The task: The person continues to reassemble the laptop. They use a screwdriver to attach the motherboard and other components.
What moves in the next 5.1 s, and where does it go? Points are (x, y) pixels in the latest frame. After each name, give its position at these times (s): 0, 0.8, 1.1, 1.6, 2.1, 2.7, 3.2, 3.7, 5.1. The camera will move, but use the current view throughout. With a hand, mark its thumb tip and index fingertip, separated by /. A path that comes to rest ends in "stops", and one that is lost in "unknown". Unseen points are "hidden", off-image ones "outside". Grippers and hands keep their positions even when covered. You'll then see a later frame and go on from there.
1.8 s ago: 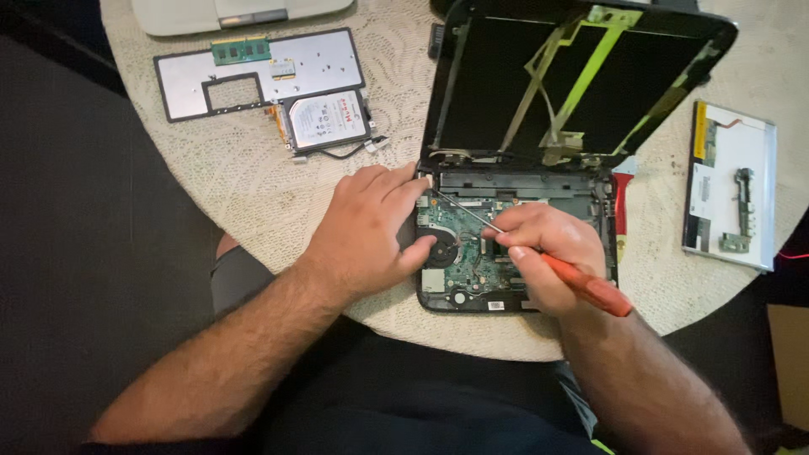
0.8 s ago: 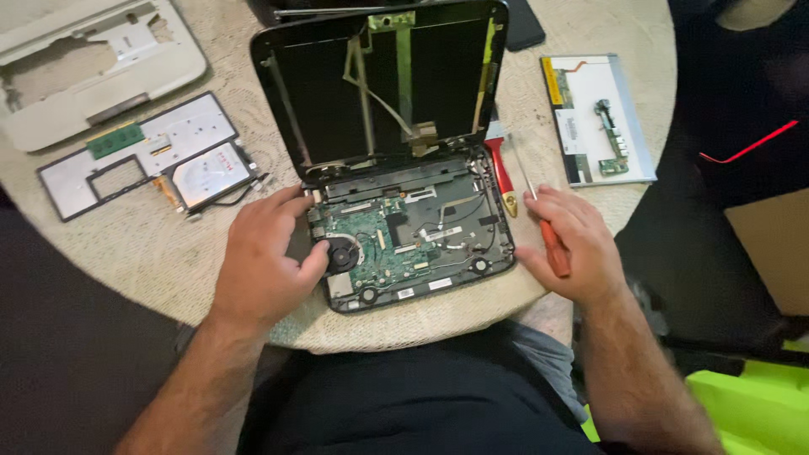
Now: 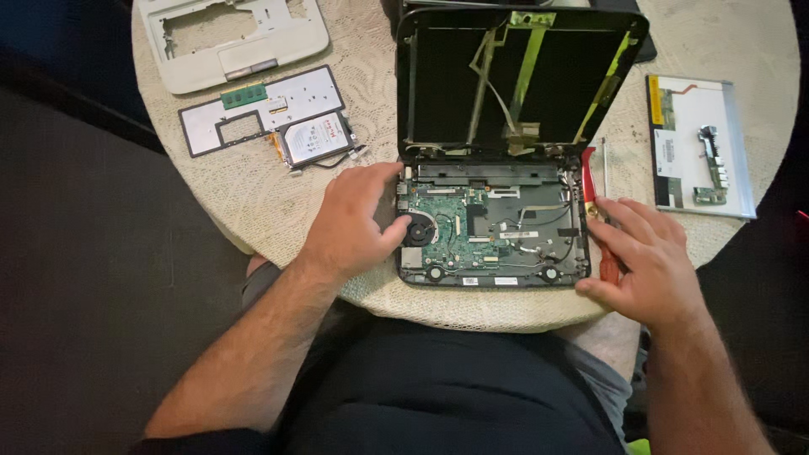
left hand: (405, 221)/(401, 167) (405, 223)/(408, 175) (405, 210)/(399, 166) (405, 213)/(402, 169) (407, 209)/(403, 178) (400, 208)/(402, 181) (409, 212)/(407, 186) (428, 254)/(442, 226) (430, 272)/(445, 236)
right hand: (577, 289)/(590, 223) (580, 290)/(588, 220) (580, 287)/(589, 217) (582, 288)/(591, 216) (586, 282)/(590, 213) (584, 286)/(588, 225) (593, 278)/(595, 220) (598, 263)/(604, 218) (507, 239)/(509, 234)

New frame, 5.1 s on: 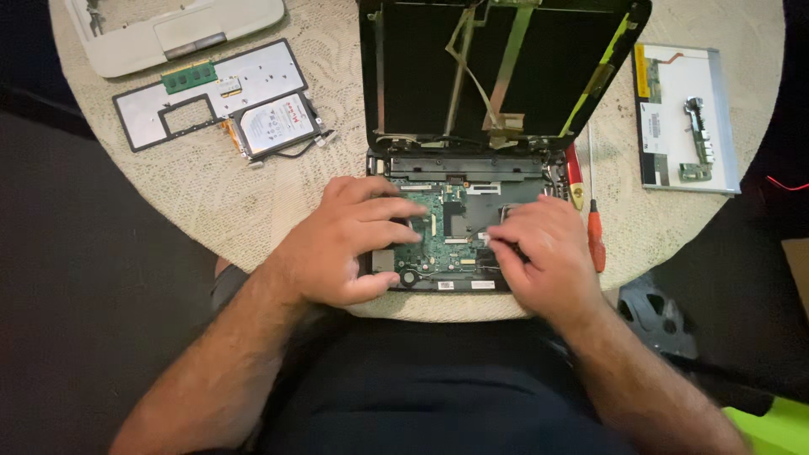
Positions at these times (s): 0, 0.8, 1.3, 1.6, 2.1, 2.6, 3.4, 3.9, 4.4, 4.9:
left hand: (400, 280)/(417, 240) (403, 275)/(406, 237) (404, 264)/(406, 232) (405, 263)/(405, 233) (409, 251)/(406, 229) (404, 260)/(398, 241) (352, 216)/(358, 199) (204, 91)/(223, 62) (229, 92)/(232, 69) (222, 91)/(228, 66)
right hand: (485, 241)/(487, 235) (513, 241)/(511, 235) (495, 252)/(499, 250) (498, 268)/(506, 258) (501, 271)/(511, 235) (475, 281)/(484, 244) (482, 288)/(499, 248) (486, 292)/(503, 255) stops

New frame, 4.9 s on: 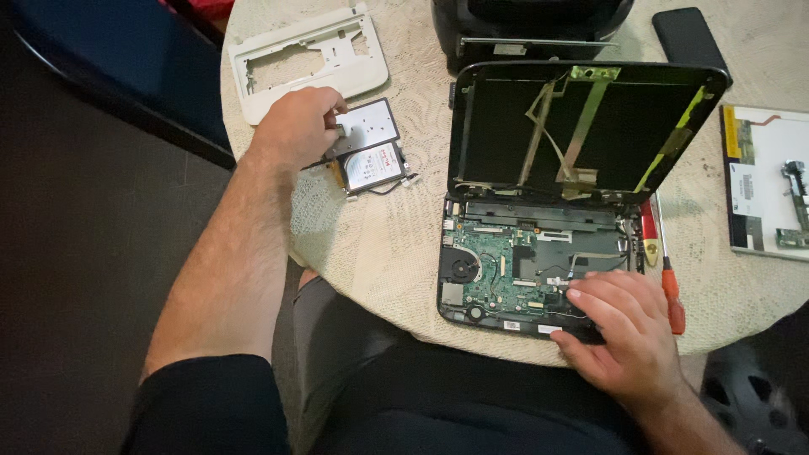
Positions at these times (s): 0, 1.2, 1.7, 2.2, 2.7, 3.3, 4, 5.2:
small wireless card with white label: hidden (534, 275) (527, 275) (504, 314) (525, 259) (521, 257) (521, 258) (526, 263)
left hand: (334, 134)/(341, 115) (525, 274)/(569, 237) (495, 238)/(502, 233) (498, 248)/(503, 245) (489, 247)/(491, 239) stops
right hand: (553, 330)/(573, 294) (549, 298)/(526, 290) (525, 293)/(531, 288) (512, 333)/(518, 331) (528, 273)/(530, 268) (522, 267)/(530, 271) (524, 268)/(530, 273) (541, 263)/(542, 262)

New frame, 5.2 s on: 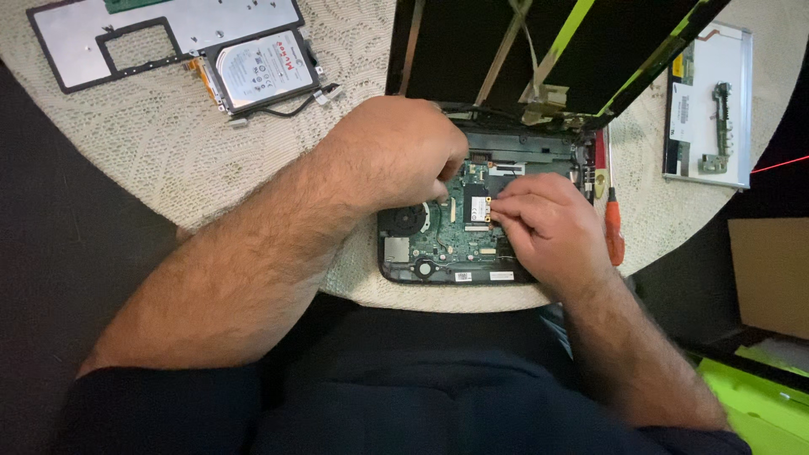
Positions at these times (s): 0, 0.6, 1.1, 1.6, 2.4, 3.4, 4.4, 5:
orange-handled screwdriver: (612, 192) (612, 192) (612, 192) (612, 192) (612, 192) (654, 190) (671, 178) (630, 208)
left hand: (442, 191)/(443, 176) (441, 195)/(442, 177) (449, 189)/(445, 175) (475, 194)/(470, 186) (487, 212)/(469, 209) (479, 185)/(478, 183) (522, 266)/(501, 266) (427, 267)/(420, 270)
right hand: (494, 205)/(495, 205) (494, 210)/(495, 208) (489, 215)/(490, 214) (532, 287)/(524, 282) (559, 257)/(562, 255) (657, 229)/(645, 224) (641, 213)/(648, 216) (602, 266)/(623, 220)

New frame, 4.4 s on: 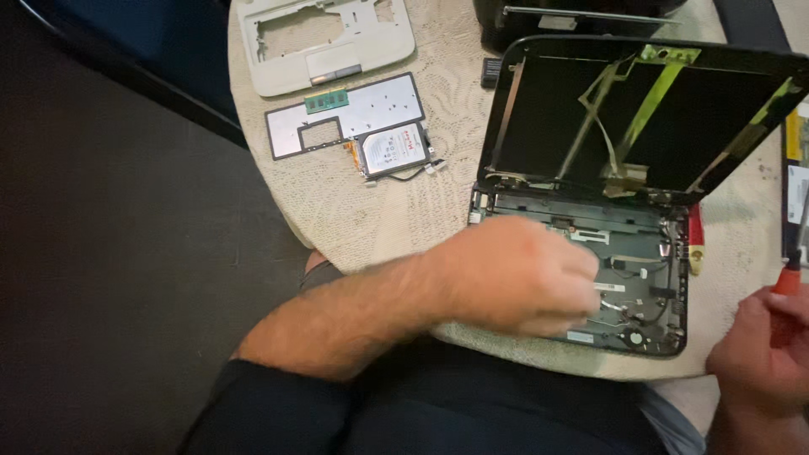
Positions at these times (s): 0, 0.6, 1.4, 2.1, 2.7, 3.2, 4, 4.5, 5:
orange-handled screwdriver: (794, 262) (735, 288) (655, 323) (640, 321) (635, 314) (645, 313) (658, 309) (661, 305) (709, 285)
left hand: (583, 312)/(562, 309) (496, 304)/(491, 306) (500, 314)/(509, 289) (496, 296)/(487, 292) (490, 294)/(489, 289) (484, 289)/(480, 290) (361, 106)/(364, 113) (376, 94)/(370, 95) (593, 203)/(587, 195)
right hand: (757, 298)/(766, 301) (723, 363)/(749, 310) (674, 327)/(664, 315) (674, 348)/(681, 308) (675, 333)/(694, 305) (688, 321)/(707, 305) (694, 323)/(717, 306) (699, 323)/(721, 310) (742, 308)/(771, 302)

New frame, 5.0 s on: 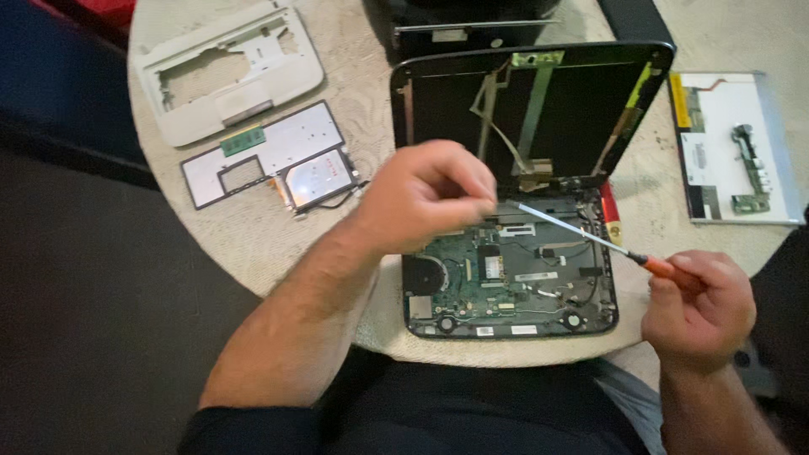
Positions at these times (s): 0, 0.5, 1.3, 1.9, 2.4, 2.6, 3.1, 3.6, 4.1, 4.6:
orange-handled screwdriver: (629, 255) (623, 262) (618, 267) (679, 289) (662, 290) (643, 281) (608, 262) (600, 261) (580, 257) (556, 244)
tiny screw: (496, 205) (484, 209) (496, 215) (513, 249) (523, 259) (514, 254) (500, 247) (498, 247) (491, 247) hidden
left hand: (491, 207)/(481, 202) (478, 200)/(454, 189) (482, 216)/(471, 217) (496, 250)/(499, 249) (476, 301)/(479, 273) (471, 300)/(487, 268) (466, 289)/(472, 274) (466, 292)/(479, 275) (466, 292)/(495, 265) (474, 254)/(480, 255)
right hand: (661, 271)/(683, 262) (655, 277)/(677, 264) (657, 297)/(694, 269) (771, 326)/outside (743, 319)/outside (717, 309)/outside (671, 282)/(757, 258) (658, 279)/(740, 256) (634, 271)/(707, 248) (598, 263)/(651, 215)

